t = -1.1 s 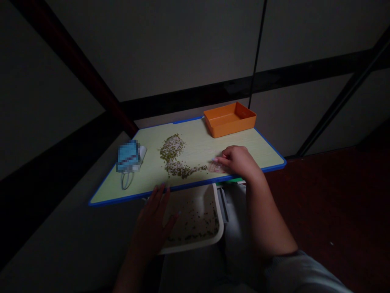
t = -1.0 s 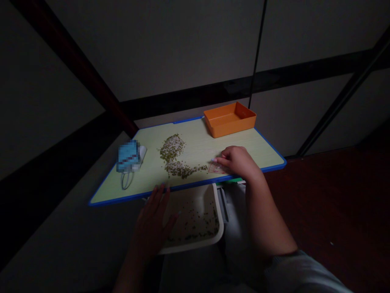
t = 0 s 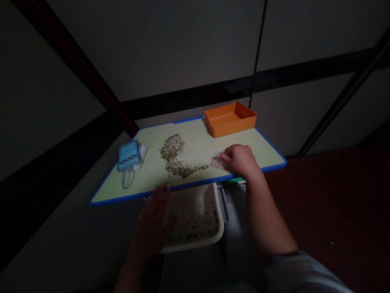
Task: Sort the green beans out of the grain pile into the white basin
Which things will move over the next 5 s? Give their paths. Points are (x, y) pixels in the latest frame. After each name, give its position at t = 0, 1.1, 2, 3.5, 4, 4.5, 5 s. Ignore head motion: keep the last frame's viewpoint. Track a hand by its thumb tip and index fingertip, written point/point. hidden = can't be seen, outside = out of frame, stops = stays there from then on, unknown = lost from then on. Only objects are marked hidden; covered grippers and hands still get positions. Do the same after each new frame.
right hand: (219, 154)/(227, 162) (217, 156)/(225, 163) (217, 155)/(224, 161) (217, 149)/(223, 154) (213, 155)/(220, 161) (216, 157)/(225, 163) (215, 159)/(225, 164)

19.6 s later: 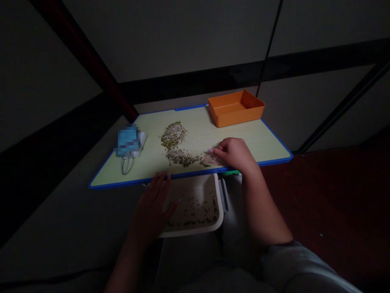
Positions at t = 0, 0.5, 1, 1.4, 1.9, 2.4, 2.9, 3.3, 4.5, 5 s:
small translucent pink scraper: (210, 158) (209, 157) (206, 159) (207, 160) (210, 158) (205, 160) (209, 158) (204, 161) (197, 165) (196, 164)
right hand: (211, 150)/(221, 157) (210, 148)/(219, 156) (208, 149)/(217, 157) (208, 152)/(217, 158) (212, 149)/(221, 156) (205, 151)/(216, 158) (210, 149)/(219, 157) (203, 151)/(213, 158) (196, 156)/(206, 162) (194, 156)/(203, 162)

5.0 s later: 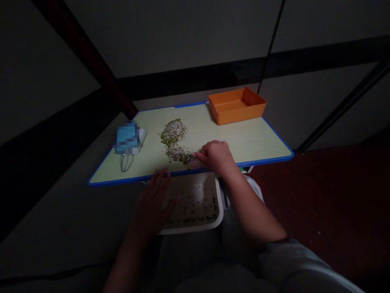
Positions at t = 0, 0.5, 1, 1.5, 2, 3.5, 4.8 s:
small translucent pink scraper: (196, 162) (211, 152) (215, 154) (211, 153) (208, 154) (211, 151) (226, 142)
right hand: (194, 154)/(203, 159) (212, 144)/(221, 154) (216, 145)/(225, 155) (213, 145)/(220, 154) (211, 145)/(218, 154) (212, 143)/(219, 151) (228, 132)/(235, 141)

